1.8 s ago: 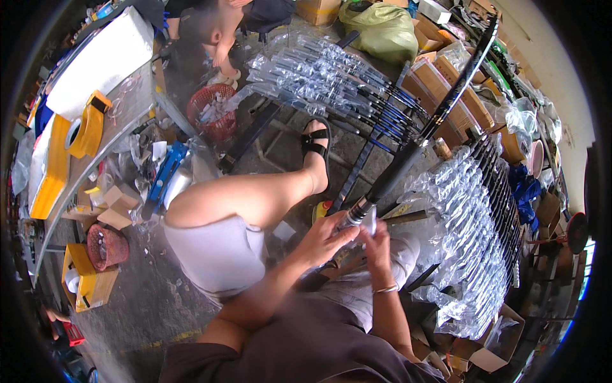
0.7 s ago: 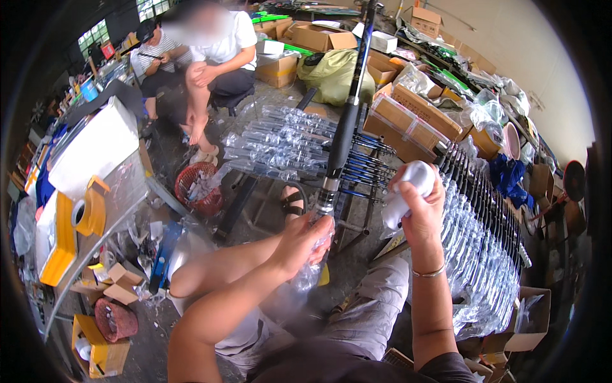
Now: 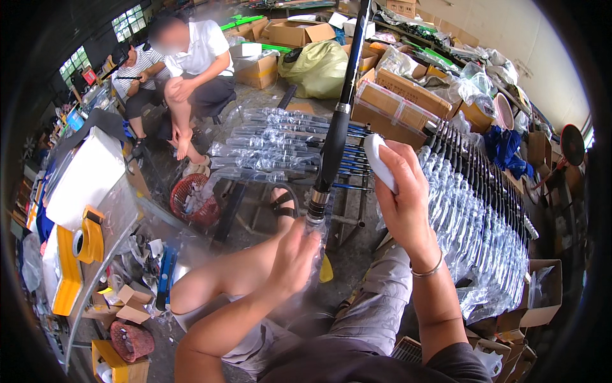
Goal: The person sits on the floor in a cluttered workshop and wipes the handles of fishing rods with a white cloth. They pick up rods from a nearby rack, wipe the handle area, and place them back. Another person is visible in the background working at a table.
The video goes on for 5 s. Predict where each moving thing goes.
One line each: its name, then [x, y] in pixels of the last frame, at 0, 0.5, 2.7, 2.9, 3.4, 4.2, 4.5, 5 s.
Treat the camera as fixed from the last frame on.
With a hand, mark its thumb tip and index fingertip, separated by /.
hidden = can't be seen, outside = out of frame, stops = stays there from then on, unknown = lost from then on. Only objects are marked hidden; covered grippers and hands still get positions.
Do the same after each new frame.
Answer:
black and blue fishing rod: [342, 109] [368, 131] [381, 142] [370, 140] [359, 140] [364, 149] [360, 146] [349, 141]
white cloth: [379, 160] [377, 156] [379, 177] [395, 156] [355, 195] [366, 190] [358, 206] [364, 191]
left hand: [319, 234]/[318, 227] [326, 242]/[320, 235] [334, 252]/[342, 245] [329, 249]/[341, 251] [322, 248]/[331, 265] [312, 255]/[326, 281] [310, 251]/[325, 280] [327, 238]/[325, 248]
right hand: [384, 178]/[380, 150] [386, 181]/[372, 146] [371, 202]/[365, 179] [384, 185]/[378, 161] [363, 202]/[352, 181] [363, 201]/[365, 179] [360, 205]/[359, 189] [360, 188]/[352, 170]

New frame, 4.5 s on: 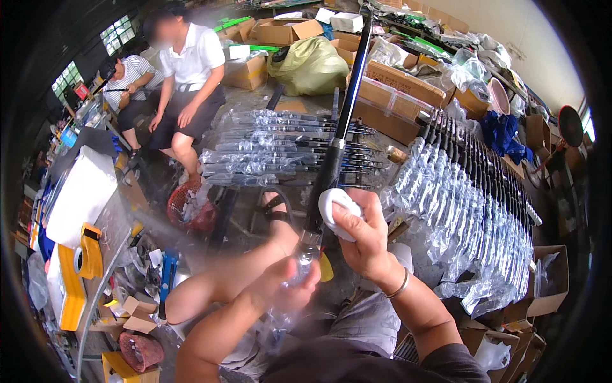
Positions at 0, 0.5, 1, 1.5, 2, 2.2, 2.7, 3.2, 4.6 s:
black and blue fishing rod: [338, 144] [329, 138] [347, 148] [346, 153] [355, 146] [348, 145] [352, 149] [346, 148] [340, 148]
white cloth: [338, 210] [346, 191] [343, 216] [341, 199] [355, 170] [334, 188] [333, 197] [329, 209] [352, 174]
left hand: [291, 258]/[312, 286] [313, 241]/[313, 251] [318, 246]/[315, 246] [313, 256]/[314, 250] [314, 252]/[312, 243] [312, 250]/[307, 241] [309, 247]/[301, 237] [315, 255]/[314, 250] [298, 271]/[301, 284]
right hand: [341, 208]/[336, 192] [341, 188]/[333, 169] [338, 220]/[330, 202] [350, 208]/[336, 189] [354, 200]/[344, 174] [343, 213]/[331, 190] [344, 212]/[331, 189] [341, 219]/[326, 200] [332, 203]/[334, 180]

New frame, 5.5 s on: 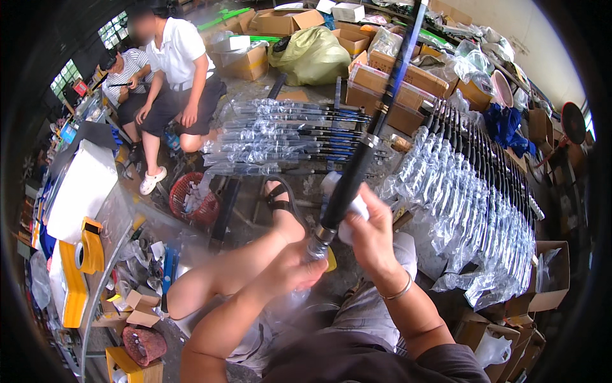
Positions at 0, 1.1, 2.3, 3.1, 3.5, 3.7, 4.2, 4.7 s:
black and blue fishing rod: [369, 141] [372, 142] [385, 153] [381, 159] [405, 173] [397, 165] [393, 163] [386, 159]
white cloth: [350, 204] [384, 128] [404, 151] [399, 164] [441, 139] [421, 153] [413, 158] [411, 147]
left hand: [327, 262]/[322, 265] [329, 248]/[323, 241] [338, 280]/[330, 287] [339, 283]/[334, 288] [345, 283]/[340, 286] [343, 281]/[337, 285] [344, 276]/[336, 276] [319, 254]/[316, 241]
right hand: [344, 211]/[335, 187] [392, 149]/[374, 123] [404, 158]/[408, 134] [405, 165]/[408, 141] [419, 162]/[425, 138] [413, 170]/[415, 148] [413, 173]/[405, 151] [414, 169]/[400, 141]

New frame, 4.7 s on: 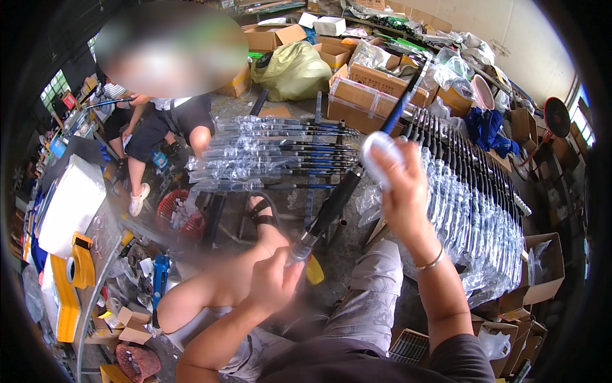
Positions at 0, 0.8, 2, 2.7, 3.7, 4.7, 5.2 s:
black and blue fishing rod: [360, 169] [356, 176] [322, 155] [318, 151] [331, 157] [334, 156] [326, 156]
white cloth: [381, 156] [399, 134] [348, 196] [314, 229] [299, 246] [353, 167] [307, 233]
right hand: [386, 176]/[368, 151] [391, 164]/[381, 135] [344, 211]/[341, 188] [322, 239]/[306, 225] [316, 249]/[297, 235] [358, 187]/[347, 160] [324, 245]/[302, 229]

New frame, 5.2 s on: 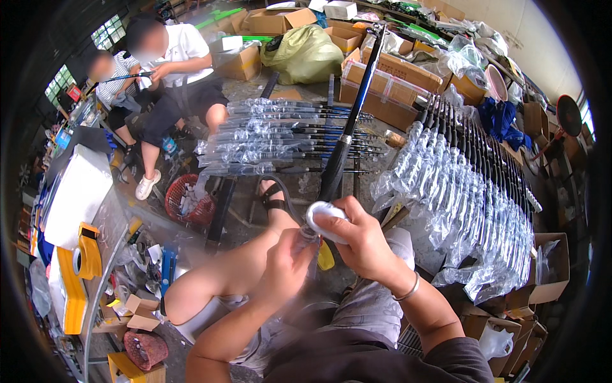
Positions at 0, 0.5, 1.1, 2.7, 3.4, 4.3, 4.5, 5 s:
black and blue fishing rod: [345, 140] [344, 134] [337, 137] [516, 212] [448, 182] [372, 158] [359, 165] [279, 177]
white cloth: [325, 219] [355, 166] [348, 169] [522, 304] [479, 246] [400, 214] [380, 223] [367, 262]
left hand: [312, 245]/[309, 237] [312, 247]/[317, 250] [294, 247]/[317, 254] [420, 269]/[428, 258] [378, 254]/[380, 255] [347, 247]/[347, 238] [329, 245]/[330, 229] [303, 262]/[306, 263]
right hand: [342, 233]/[320, 216] [359, 189]/[344, 163] [354, 192]/[344, 168] [502, 323]/[523, 290] [457, 267]/[483, 235] [395, 236]/[404, 205] [373, 243]/[375, 210] [362, 267]/[357, 249]

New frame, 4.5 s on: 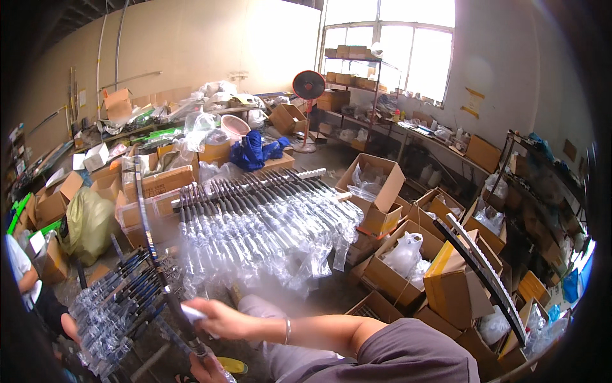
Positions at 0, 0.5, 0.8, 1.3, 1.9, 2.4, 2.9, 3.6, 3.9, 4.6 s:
black and blue fishing rod: [166, 290] [130, 337] [133, 333] [147, 326] [172, 321] [173, 321] [183, 325] [164, 330] [163, 337] [169, 357]
white cloth: [192, 313] [233, 340] [230, 342] [241, 339] [237, 343] [235, 350] [230, 354] [226, 358] [221, 360] [214, 363]
left hand: [205, 353]/[195, 344] [201, 376]/[204, 375] [202, 377]/[205, 378] [206, 376]/[212, 379] [219, 372]/[222, 371] [216, 372]/[215, 367] [224, 375]/[217, 369] [214, 379]/[212, 377] [217, 382]/[210, 379] outside
right hand: [202, 327]/[182, 309] [233, 345]/[220, 339] [232, 347]/[218, 340] [239, 335]/[226, 334] [235, 338]/[224, 341] [232, 346]/[221, 349] [227, 351]/[219, 354] [223, 356]/[214, 358] [221, 358]/[213, 361] [213, 365]/[204, 362]

